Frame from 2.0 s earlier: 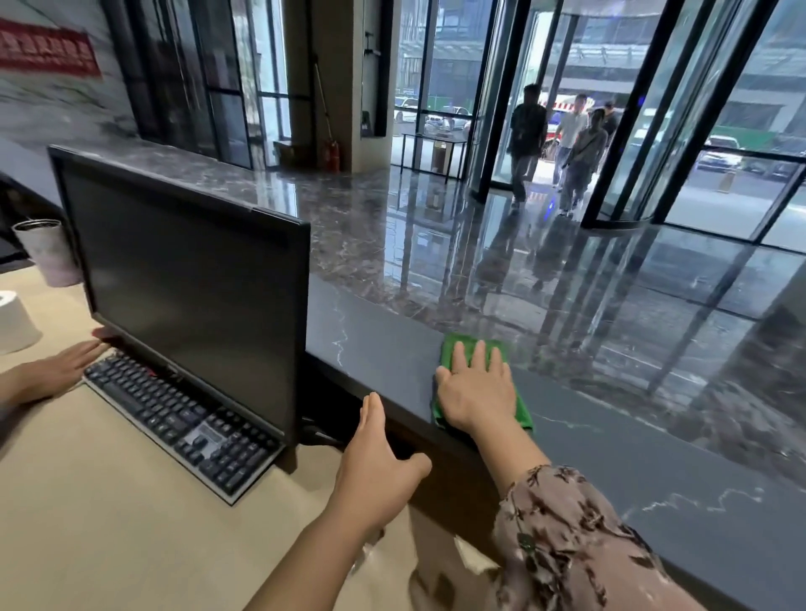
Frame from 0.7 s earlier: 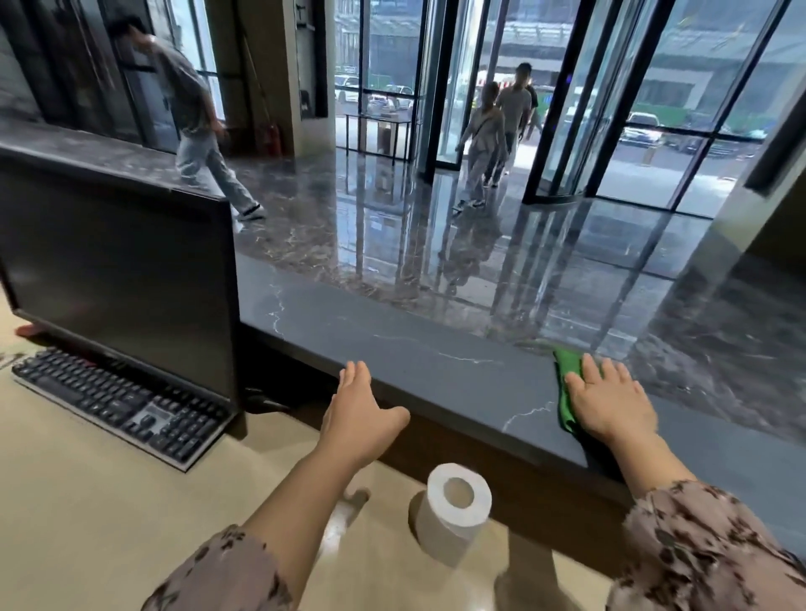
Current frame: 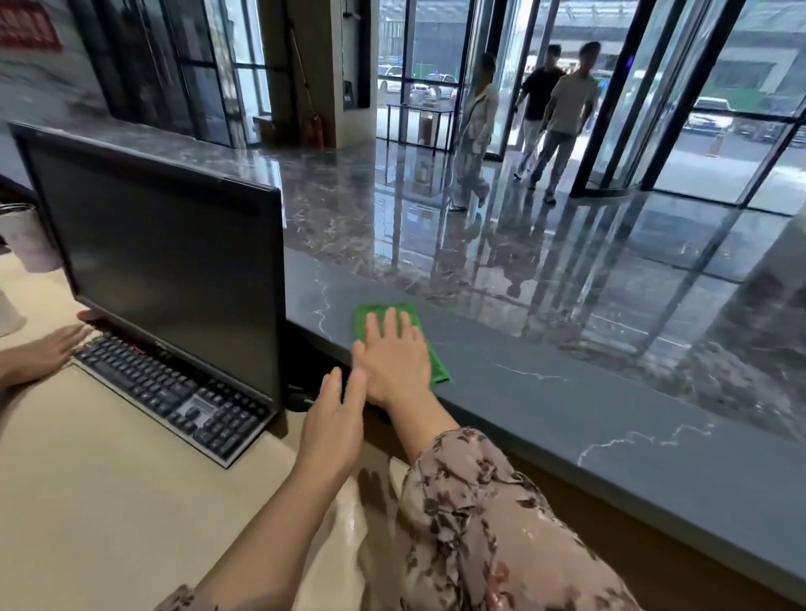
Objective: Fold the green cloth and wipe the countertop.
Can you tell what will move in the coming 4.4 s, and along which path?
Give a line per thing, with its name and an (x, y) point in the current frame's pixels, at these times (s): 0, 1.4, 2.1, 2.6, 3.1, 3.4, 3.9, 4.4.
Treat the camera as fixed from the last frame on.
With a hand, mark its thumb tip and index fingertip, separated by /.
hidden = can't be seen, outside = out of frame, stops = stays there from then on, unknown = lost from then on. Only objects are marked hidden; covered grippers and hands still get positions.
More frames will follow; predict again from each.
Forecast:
green cloth: (395, 340) (778, 507) (635, 415) outside outside outside outside outside
left hand: (361, 364)/(342, 358) (612, 484)/(609, 436) (599, 504)/(611, 445) (601, 498)/(617, 433) (609, 511)/(607, 437) (716, 557)/(702, 460) outside outside
right hand: (359, 338)/(374, 305) (786, 542)/(767, 474) (593, 412)/(599, 375) outside outside (791, 518)/(798, 465) outside outside

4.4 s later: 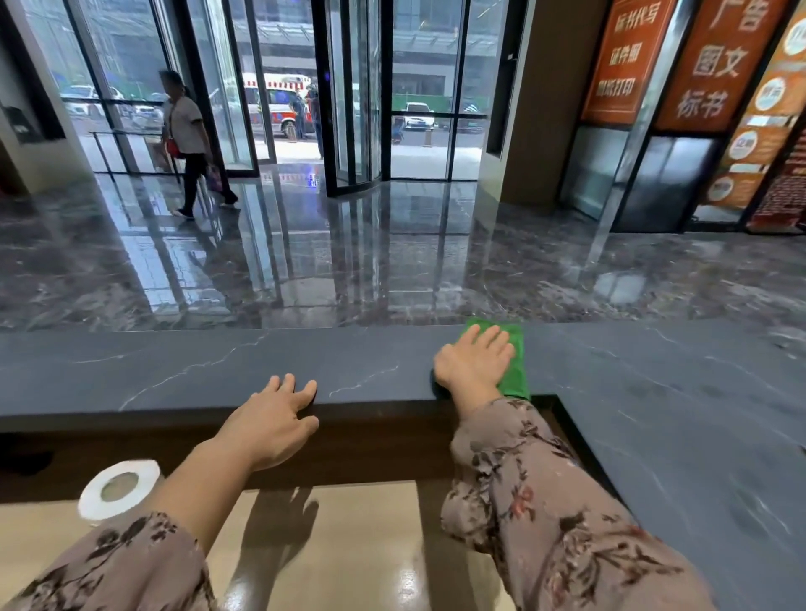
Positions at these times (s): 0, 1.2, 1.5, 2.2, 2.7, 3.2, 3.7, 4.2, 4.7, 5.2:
green cloth: (499, 358) (518, 372) (408, 381) (512, 390) (287, 402) (139, 398) (307, 392) (526, 385) (664, 436) (597, 419)
left hand: (315, 410)/(315, 370) (315, 412)/(314, 368) (313, 415)/(314, 369) (200, 430)/(207, 384) (79, 463)/(89, 407) (28, 471)/(53, 410) (184, 444)/(199, 388) (355, 449)/(365, 395) (420, 460)/(433, 409) (530, 471)/(536, 419)
right hand: (455, 345)/(482, 323) (476, 361)/(502, 336) (377, 388)/(386, 351) (480, 415)/(495, 372) (243, 442)/(270, 378) (123, 423)/(120, 380) (306, 411)/(300, 361) (538, 398)/(524, 371) (660, 425)/(657, 410) (570, 415)/(568, 382)

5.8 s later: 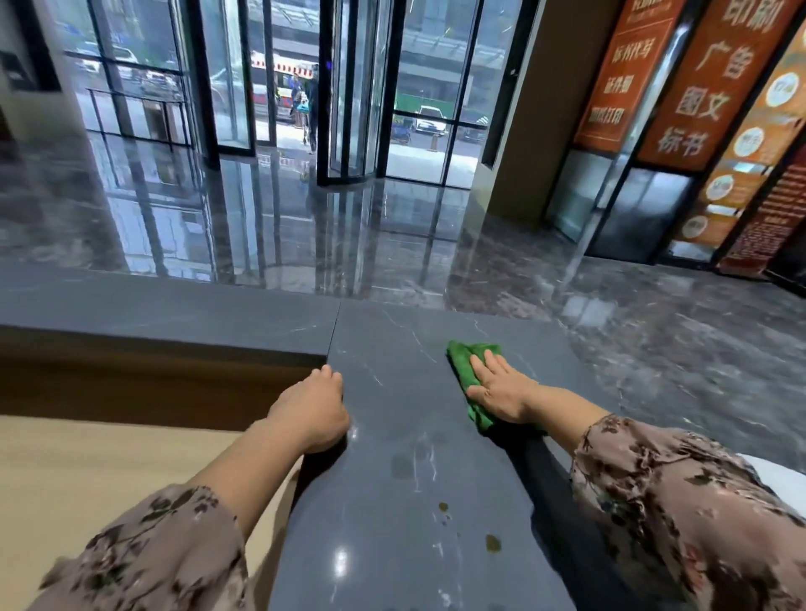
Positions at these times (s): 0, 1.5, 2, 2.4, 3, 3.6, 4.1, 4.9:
green cloth: (476, 378) (553, 378) (437, 330) (380, 335) (529, 334) (363, 305) (532, 331) (506, 316)
left hand: (340, 401)/(340, 380) (351, 395)/(340, 375) (349, 395)/(339, 374) (350, 397)/(340, 373) (349, 397)/(334, 385) (353, 396)/(337, 377) (353, 396)/(344, 399) (394, 396)/(380, 361)
right hand: (470, 384)/(477, 354) (544, 378)/(552, 356) (417, 337)/(431, 315) (375, 341)/(373, 316) (500, 355)/(515, 342) (365, 316)/(364, 296) (513, 343)/(524, 324) (500, 326)/(501, 307)

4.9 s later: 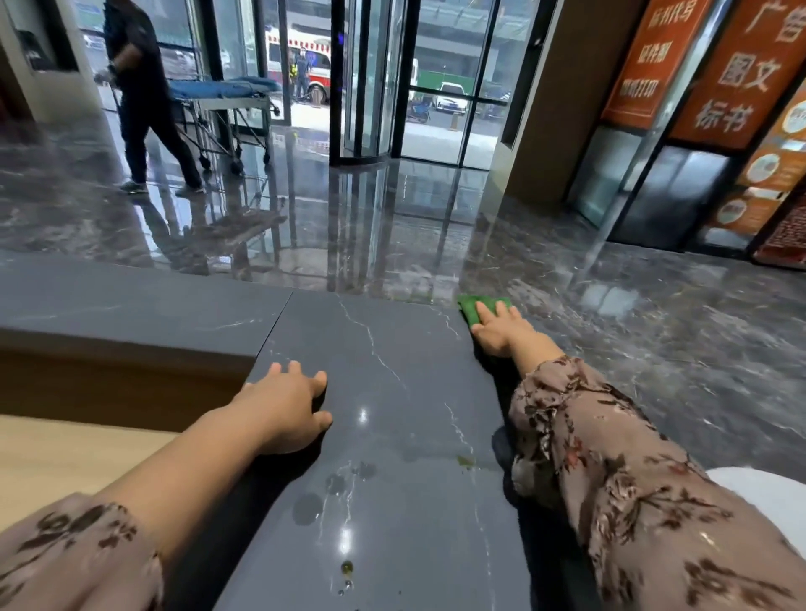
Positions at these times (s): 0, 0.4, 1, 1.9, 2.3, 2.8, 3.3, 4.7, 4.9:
green cloth: (485, 312) (544, 352) (590, 457) (608, 546) outside outside outside outside outside
left hand: (329, 410)/(322, 365) (329, 411)/(321, 369) (234, 441)/(232, 388) (161, 557)/(204, 526) (158, 562)/(200, 518) (159, 559)/(200, 515) (154, 564)/(196, 537) outside outside
right hand: (476, 325)/(480, 302) (531, 366)/(535, 340) (568, 480)/(585, 437) (593, 562)/(609, 501) outside/(530, 563) outside/(479, 608) outside outside outside

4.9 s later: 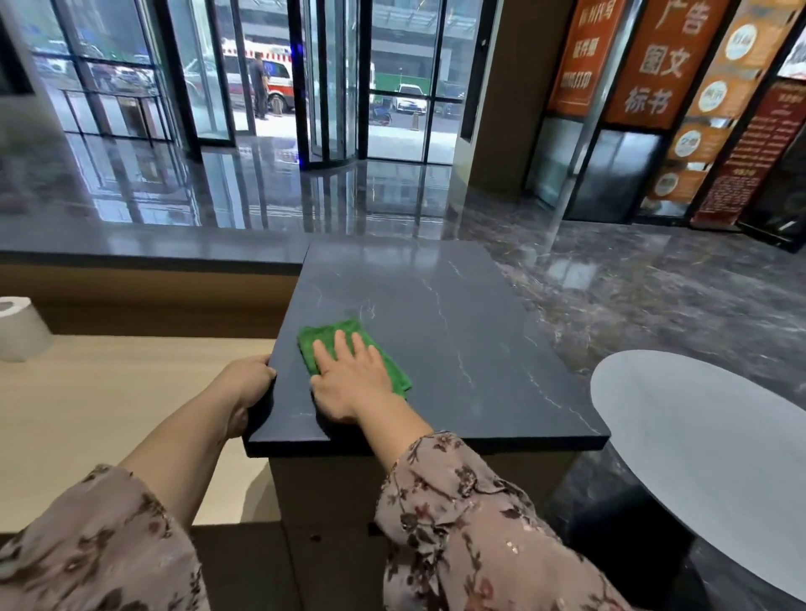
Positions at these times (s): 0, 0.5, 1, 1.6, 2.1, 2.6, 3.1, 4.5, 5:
green cloth: (349, 357) (484, 311) (385, 302) (411, 282) (412, 260) (318, 253) (301, 296) (344, 412) (490, 408)
left hand: (270, 378)/(299, 370) (275, 346)/(296, 343) (273, 335)/(295, 334) (270, 323)/(287, 326) (272, 315)/(278, 319) (264, 315)/(277, 323) (233, 308)/(245, 333) (243, 348)/(263, 377) (244, 350)/(267, 386)
right hand: (318, 373)/(320, 335) (474, 325)/(484, 301) (355, 300)/(376, 286) (403, 289)/(409, 271) (396, 267)/(407, 253) (306, 265)/(307, 247) (276, 310)/(278, 308) (340, 454)/(323, 407) (472, 441)/(481, 409)

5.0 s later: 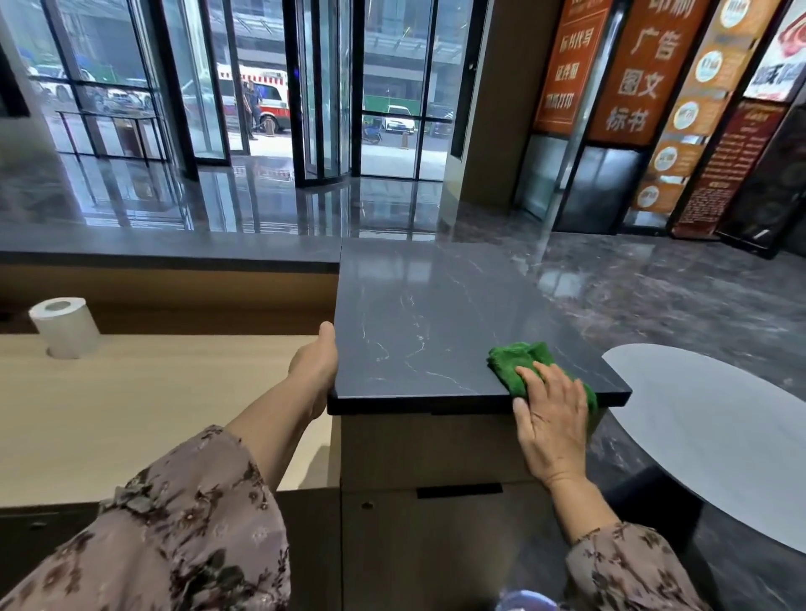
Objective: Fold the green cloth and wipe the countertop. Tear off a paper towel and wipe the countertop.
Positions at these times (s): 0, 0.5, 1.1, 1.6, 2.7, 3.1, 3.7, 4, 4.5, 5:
green cloth: (531, 372) (405, 374) (578, 380) (512, 369) (329, 349) (276, 307) (254, 302) (236, 309) (222, 304) (219, 306)
left hand: (325, 325)/(343, 356) (330, 324)/(345, 357) (336, 327)/(345, 355) (324, 319)/(345, 351) (210, 323)/(256, 356) (164, 321)/(203, 352) (176, 311)/(192, 331) (149, 318)/(149, 336) (135, 315)/(158, 346) (77, 309)/(65, 291)
right hand: (520, 397)/(521, 375) (377, 407)/(380, 375) (571, 380)/(577, 369) (482, 367)/(500, 343) (302, 366)/(305, 360) (275, 318)/(293, 300) (262, 310)/(267, 311) (235, 317)/(251, 316) (228, 327)/(239, 318) (171, 332)/(171, 330)

